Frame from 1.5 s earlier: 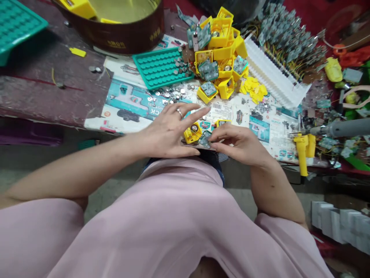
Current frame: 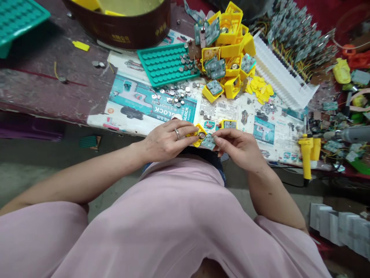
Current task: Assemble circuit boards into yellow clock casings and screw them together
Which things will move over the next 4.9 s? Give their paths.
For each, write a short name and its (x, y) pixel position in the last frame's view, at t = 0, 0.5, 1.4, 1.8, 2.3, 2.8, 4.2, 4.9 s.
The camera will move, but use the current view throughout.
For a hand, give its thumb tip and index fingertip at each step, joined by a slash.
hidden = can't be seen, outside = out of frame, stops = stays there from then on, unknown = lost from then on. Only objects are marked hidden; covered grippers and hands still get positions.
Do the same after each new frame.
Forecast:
small grey-green circuit board: (209, 142) (208, 145) (210, 142) (200, 131) stops
left hand: (188, 143)/(199, 140) (196, 150)/(197, 141) (190, 142)/(196, 137) (190, 142)/(195, 139) (190, 147)/(196, 138) (196, 144)/(202, 119) (190, 139)/(196, 133) (192, 136)/(194, 132)
right hand: (213, 140)/(210, 138) (212, 144)/(198, 136) (212, 145)/(204, 135) (201, 124)/(198, 125) (202, 124)/(199, 126) (201, 129)/(197, 128) (205, 137)/(202, 133) (207, 142)/(205, 132)

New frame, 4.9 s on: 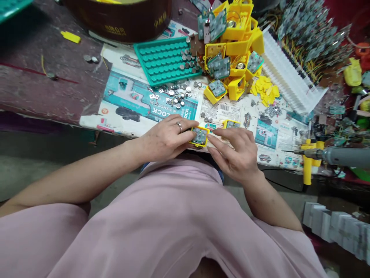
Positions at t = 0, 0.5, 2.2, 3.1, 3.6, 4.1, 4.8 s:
grey electric screwdriver: (350, 157) (350, 157) hidden outside outside (345, 141) (328, 129)
yellow clock casing: (199, 137) (198, 137) (205, 134) (203, 126) (203, 129) (203, 135) (203, 136)
small grey-green circuit board: (199, 136) (199, 135) (207, 131) (205, 129) (203, 128) (204, 135) (204, 135)
left hand: (191, 141)/(193, 137) (192, 141)/(191, 138) (172, 100)/(179, 103) (214, 157)/(206, 153) (221, 164)/(214, 160) (201, 149)/(203, 137) (194, 144)/(204, 140)

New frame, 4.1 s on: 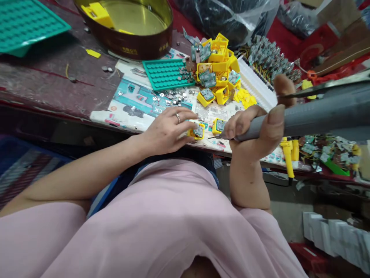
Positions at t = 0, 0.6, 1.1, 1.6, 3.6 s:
grey electric screwdriver: (298, 121) (285, 113) (279, 110) (274, 104) hidden
left hand: (196, 139)/(198, 129) (190, 137)/(198, 134) stops
right hand: (270, 109)/(256, 102) (262, 94)/(277, 68) (257, 82)/(266, 60) (239, 83)/(235, 89) unknown

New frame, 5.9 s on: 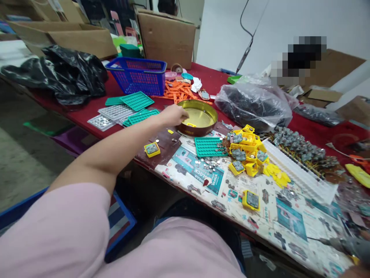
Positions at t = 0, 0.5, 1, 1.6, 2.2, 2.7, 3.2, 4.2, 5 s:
yellow clock casing: (191, 124) (191, 123) (229, 167) (236, 184) (237, 185) (237, 194) (241, 205) (238, 205) (241, 204)
left hand: (184, 122)/(187, 121) (194, 125)/(194, 123) (229, 161)/(232, 159) (232, 186)/(234, 176) (235, 189)/(235, 176) (241, 202)/(238, 184) (235, 210)/(240, 179) (240, 205)/(237, 194) (243, 210)/(243, 188)

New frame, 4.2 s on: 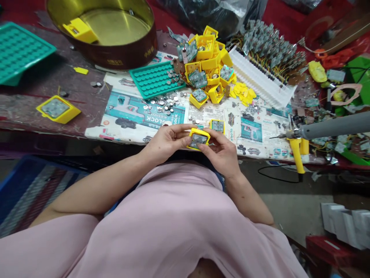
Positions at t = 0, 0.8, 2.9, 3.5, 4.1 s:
yellow clock casing: (199, 139) (199, 137) (190, 131) (217, 118) (219, 122)
small grey-green circuit board: (198, 140) hidden (193, 131) hidden hidden
left hand: (197, 139)/(198, 128) (197, 143)/(202, 119) (177, 110)/(196, 112) (190, 122)/(199, 115) (191, 132)/(195, 117)
right hand: (198, 147)/(200, 131) (207, 148)/(200, 147) (200, 145)/(191, 136) (220, 124)/(223, 112) (217, 133)/(229, 118)

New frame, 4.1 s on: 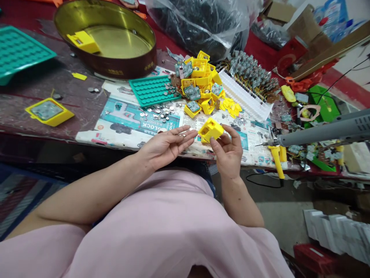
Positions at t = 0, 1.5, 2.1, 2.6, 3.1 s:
grey electric screwdriver: (321, 132) outside outside (333, 122) (256, 116)
yellow clock casing: (210, 130) (182, 144) (191, 142) (195, 142) (195, 143)
small grey-green circuit board: hidden (182, 144) (190, 141) (195, 141) (195, 142)
left hand: (185, 139)/(189, 125) (179, 117)/(186, 122) (188, 144)/(195, 132) (189, 148)/(196, 125) (191, 147)/(201, 123)
right hand: (209, 140)/(219, 127) (298, 149)/(299, 136) (300, 119)/(278, 110) outside/(328, 98) (279, 123)/(246, 111)

